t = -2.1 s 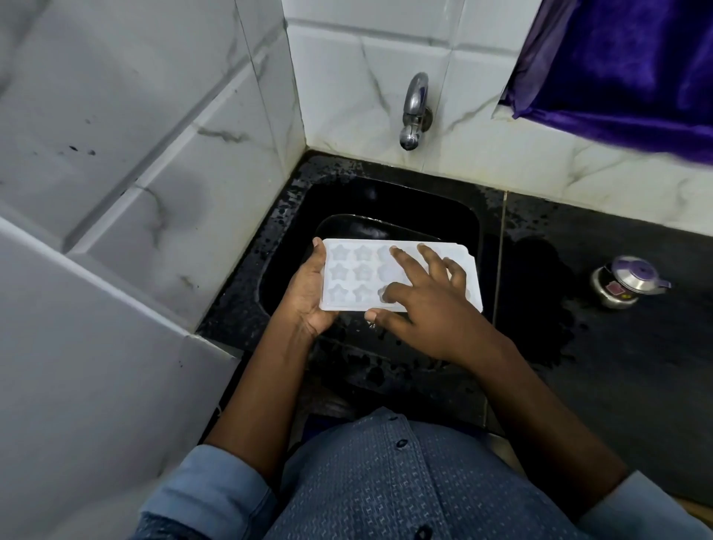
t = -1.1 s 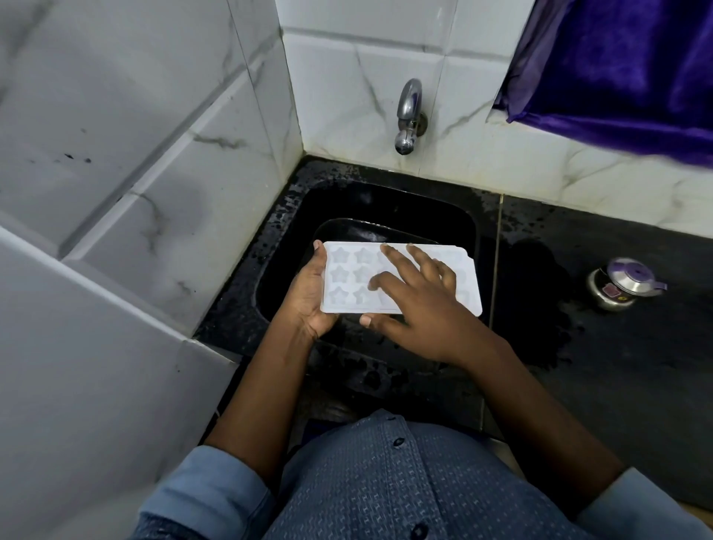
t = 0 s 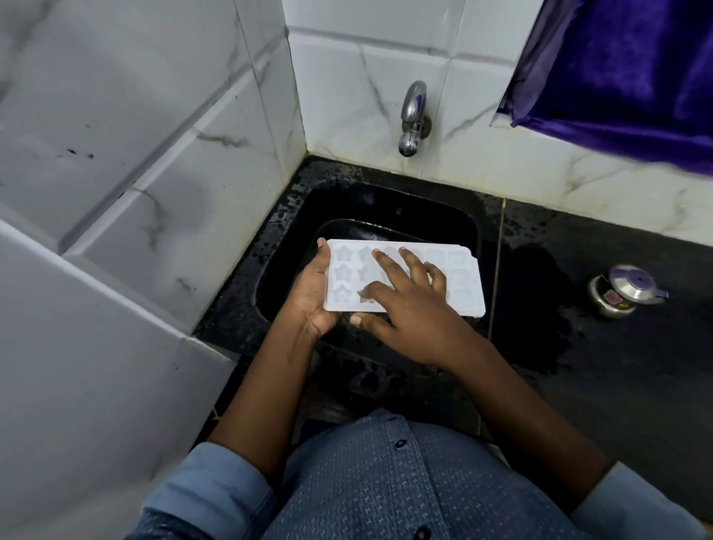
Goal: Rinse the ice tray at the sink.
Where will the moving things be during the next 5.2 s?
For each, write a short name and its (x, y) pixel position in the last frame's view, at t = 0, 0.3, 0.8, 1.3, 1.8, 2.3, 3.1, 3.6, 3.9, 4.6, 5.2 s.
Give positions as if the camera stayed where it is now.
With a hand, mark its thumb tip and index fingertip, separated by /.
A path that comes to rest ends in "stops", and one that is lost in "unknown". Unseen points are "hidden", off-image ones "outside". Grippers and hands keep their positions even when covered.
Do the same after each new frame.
right hand: (355, 314)/(362, 296) (352, 315)/(360, 296) (341, 318)/(339, 301) (332, 327)/(335, 302) (328, 326)/(333, 297) (329, 288)/(340, 249) (325, 295)/(337, 259) (327, 311)/(333, 282) (322, 311)/(334, 284) (346, 287)/(362, 261) (344, 303)/(359, 279)

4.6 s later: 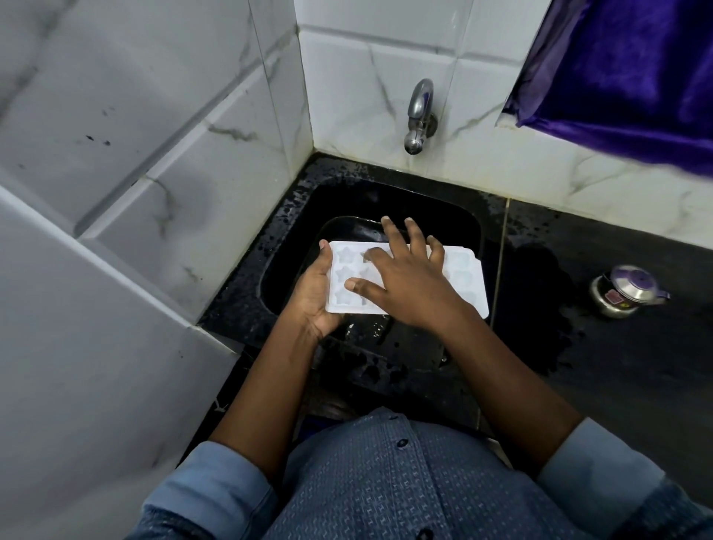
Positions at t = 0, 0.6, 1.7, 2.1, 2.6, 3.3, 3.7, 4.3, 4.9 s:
white ice cube tray: (405, 278) (401, 278) (398, 275) (399, 275) (398, 273) (400, 270) (396, 263) stops
left hand: (326, 241)/(370, 258) (322, 240)/(365, 257) (317, 239)/(360, 256) (318, 238)/(360, 255) (317, 237)/(359, 253) (323, 234)/(365, 252) (318, 230)/(360, 246) stops
right hand: (350, 278)/(366, 254) (347, 292)/(363, 271) (366, 279)/(385, 256) (364, 282)/(382, 253) (367, 285)/(385, 268) (369, 283)/(382, 275) (370, 290)/(381, 287) (389, 257)/(398, 244) (401, 247)/(410, 241)

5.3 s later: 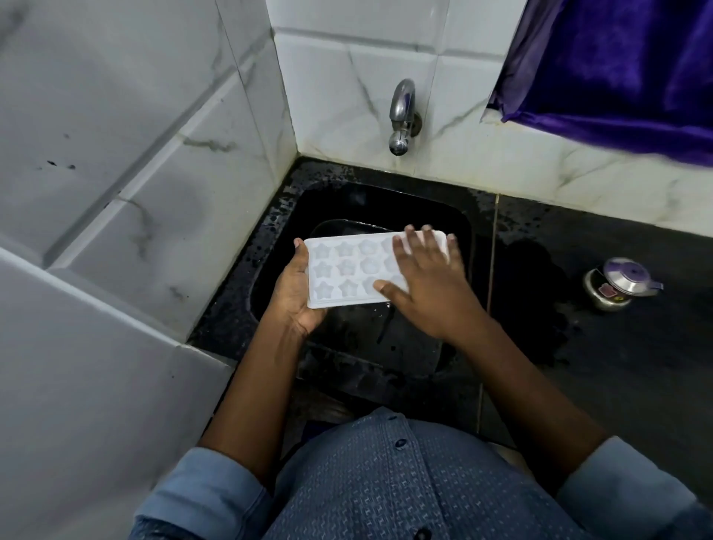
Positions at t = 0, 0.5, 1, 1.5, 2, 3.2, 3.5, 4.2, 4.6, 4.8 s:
white ice cube tray: (382, 268) (375, 267) (381, 263) (373, 258) (379, 219) (396, 189) (395, 184) (399, 164) (402, 161) (408, 171)
left hand: (300, 239)/(343, 252) (296, 246)/(339, 254) (302, 243)/(344, 251) (297, 233)/(333, 243) (311, 197)/(327, 212) (329, 151)/(346, 163) (320, 151)/(343, 161) (315, 144)/(339, 142) (285, 116)/(327, 145) (320, 131)/(328, 127)
right hand: (379, 279)/(399, 233) (373, 280)/(411, 233) (331, 303)/(339, 243) (408, 230)/(421, 224) (426, 181)/(426, 187) (478, 152)/(458, 161) (478, 143)/(460, 156) (485, 138)/(480, 140) (499, 144)/(489, 139) (512, 142)/(497, 152)

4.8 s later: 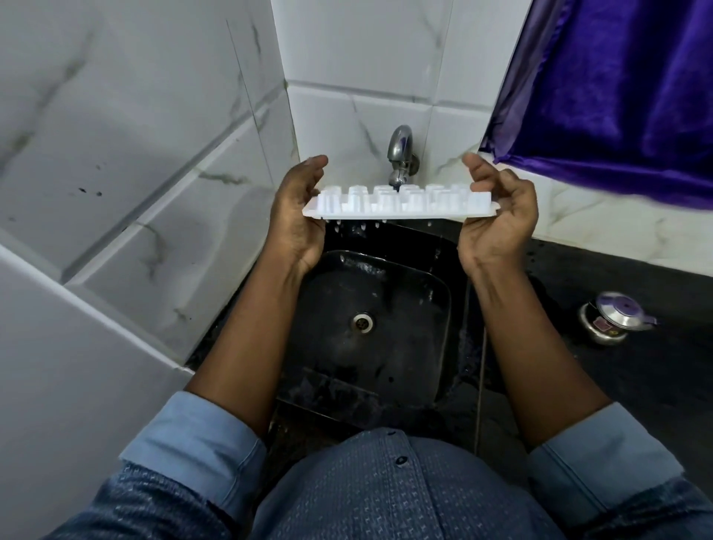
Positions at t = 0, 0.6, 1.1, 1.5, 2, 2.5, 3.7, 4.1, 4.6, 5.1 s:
white ice cube tray: (400, 204) (384, 227) (382, 254) (384, 265) (380, 264) (378, 257) (342, 234) (349, 236) (359, 238) (394, 233)
left hand: (321, 169)/(329, 165) (294, 181)/(338, 209) (327, 228)/(346, 237) (325, 239)/(345, 246) (327, 232)/(331, 242) (341, 265)/(338, 239) (297, 227)/(308, 237) (306, 226)/(316, 236) (313, 228)/(329, 238) (347, 222)/(361, 230)
right hand: (493, 180)/(479, 188) (440, 212)/(458, 184) (430, 234)/(430, 223) (432, 244)/(435, 232) (425, 239)/(430, 231) (417, 252)/(411, 266) (393, 177)/(400, 184) (402, 183)/(397, 201) (410, 216)/(405, 226) (447, 225)/(444, 232)

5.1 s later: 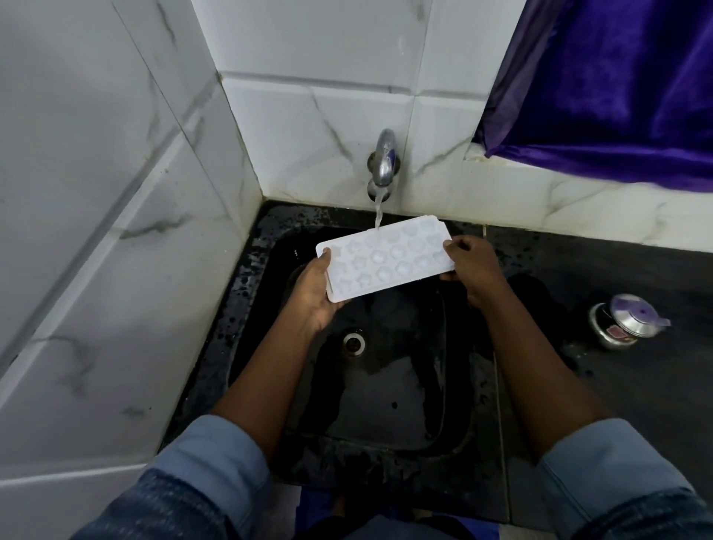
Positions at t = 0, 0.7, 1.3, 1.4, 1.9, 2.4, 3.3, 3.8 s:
white ice cube tray: (387, 257) (409, 230) (318, 261) (317, 267) (359, 273) (392, 241) (368, 249) (365, 259)
left hand: (329, 252)/(347, 257) (349, 228)/(364, 225) (261, 262)/(281, 260) (260, 271)/(280, 269) (306, 269)/(320, 268) (335, 235)/(345, 236) (299, 241)/(336, 250) (291, 254)/(341, 261)
right hand: (446, 241)/(443, 248) (469, 229)/(462, 227) (376, 247)/(367, 244) (375, 251)/(367, 252) (418, 261)/(412, 261) (456, 236)/(449, 230) (433, 233)/(423, 225) (374, 248)/(399, 219)

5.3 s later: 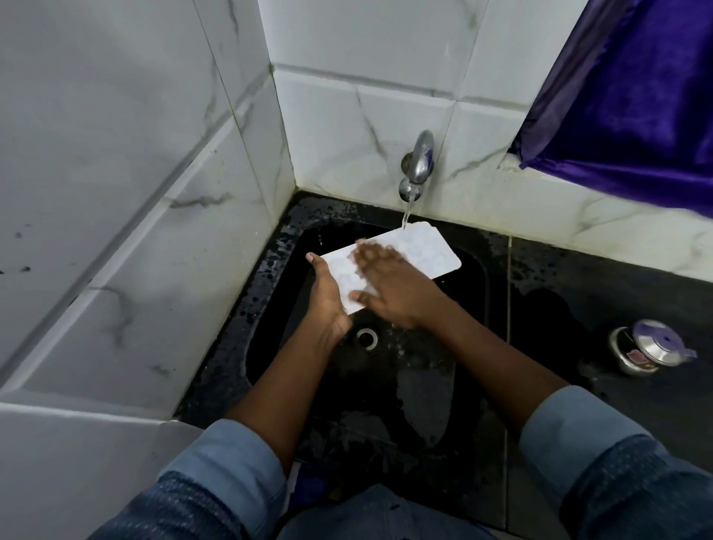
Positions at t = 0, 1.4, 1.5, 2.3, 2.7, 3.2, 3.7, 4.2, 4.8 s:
white ice cube tray: (387, 265) (407, 249) (405, 246) (384, 255) (377, 264) (365, 276) (358, 275) (357, 278) (347, 292)
left hand: (309, 253)/(360, 259) (338, 234)/(386, 239) (335, 229)/(383, 239) (313, 242)/(355, 249) (307, 255)/(350, 258) (293, 265)/(337, 269) (291, 259)/(333, 272) (285, 272)/(328, 283) (330, 266)/(346, 283)
right hand: (351, 291)/(359, 249) (366, 265)/(379, 228) (360, 272)/(376, 231) (366, 295)/(378, 251) (375, 281)/(392, 243) (336, 316)/(344, 267) (343, 279)/(354, 246) (319, 335)/(315, 286) (353, 327)/(351, 287)

